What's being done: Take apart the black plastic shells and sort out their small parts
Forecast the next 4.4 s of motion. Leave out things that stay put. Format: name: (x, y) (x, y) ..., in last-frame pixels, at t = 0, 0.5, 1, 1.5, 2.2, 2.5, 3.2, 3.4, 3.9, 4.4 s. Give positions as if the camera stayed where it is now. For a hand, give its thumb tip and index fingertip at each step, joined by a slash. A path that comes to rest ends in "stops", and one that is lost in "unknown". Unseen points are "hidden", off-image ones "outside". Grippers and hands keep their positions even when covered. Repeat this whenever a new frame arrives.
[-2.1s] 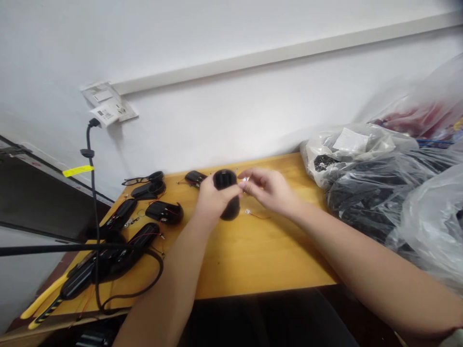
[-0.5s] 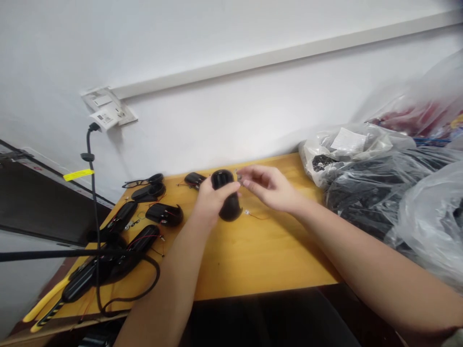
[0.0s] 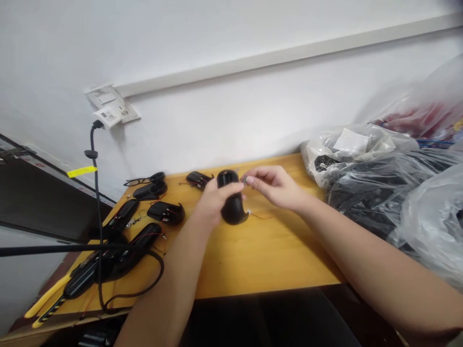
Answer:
black plastic shell with wires: (231, 197) (238, 198) (243, 205) (245, 205) (258, 217) (257, 221) (266, 218) (267, 219) (253, 213) (246, 193)
left hand: (247, 184)/(237, 182) (244, 188)/(245, 180) (248, 196)/(249, 182) (249, 198)/(250, 183) (249, 190)/(250, 203) (247, 191)/(248, 203) (248, 201)/(258, 202) (247, 200)/(257, 202) (242, 189)/(247, 191) (253, 192)/(248, 174)
right hand: (244, 181)/(241, 186) (248, 176)/(249, 175) (249, 182)/(243, 182) (248, 183)/(242, 185) (250, 197)/(259, 191) (254, 198)/(258, 194) (258, 197)/(262, 194) (257, 196)/(262, 194) (249, 188)/(254, 190) (251, 174)/(257, 176)

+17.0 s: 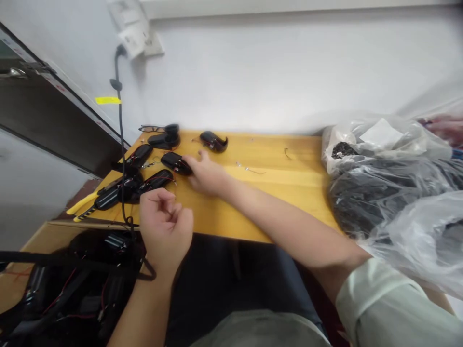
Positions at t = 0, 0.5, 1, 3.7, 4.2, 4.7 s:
black plastic shell with wires: (176, 164) (228, 150) (296, 139) (274, 182) (275, 182) (269, 177)
left hand: (188, 212)/(173, 199) (190, 213)/(183, 206) (232, 131)/(222, 107) (290, 167)/(279, 195) (290, 166)/(279, 194) (285, 152)/(281, 182)
right hand: (192, 178)/(186, 162) (239, 153)/(245, 155) (297, 129)/(290, 153) (397, 194)/(393, 196) unknown

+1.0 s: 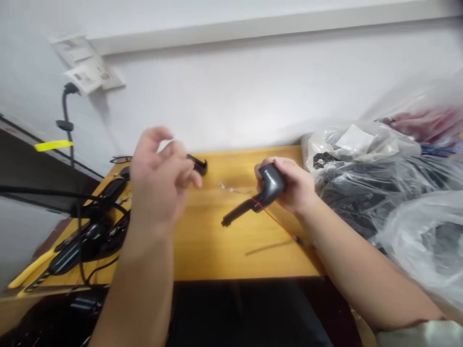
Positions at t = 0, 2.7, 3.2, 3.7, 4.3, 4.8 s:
black plastic shell with wires: (262, 191) (255, 221) (256, 221) (249, 215) (206, 171) (219, 170)
handful of small black parts: hidden hidden hidden (462, 246) (257, 177) (253, 177)
left hand: (202, 165)/(185, 142) (274, 189)/(269, 218) (274, 188)/(268, 217) (265, 173)/(268, 204) (189, 133)/(228, 148) (198, 137)/(235, 152)
right hand: (270, 156)/(270, 177) (385, 199)/(382, 201) unknown

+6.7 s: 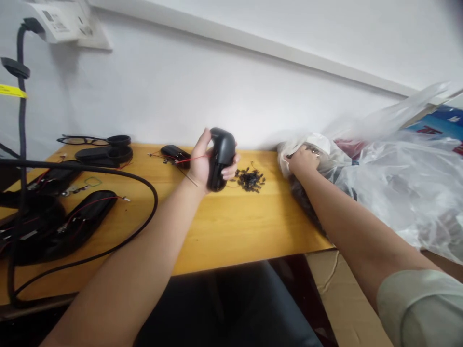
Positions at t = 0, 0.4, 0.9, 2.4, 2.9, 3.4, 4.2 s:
black plastic shell with wires: (221, 158) (220, 160) (212, 151) (193, 143) stops
handful of small silver metal parts: hidden hidden (267, 170) (210, 186) (210, 186) (210, 186) hidden
left hand: (206, 122)/(236, 146) (205, 125)/(234, 147) (191, 116)/(226, 134) (166, 107)/(204, 126) (164, 104)/(203, 123) (158, 103)/(200, 122) (163, 108)/(205, 121)
right hand: (284, 157)/(304, 150) (293, 155)/(298, 157) (262, 169)/(268, 176) (281, 164)/(302, 150) (277, 161)/(293, 156) (307, 143)/(314, 144) (191, 181)/(195, 179)

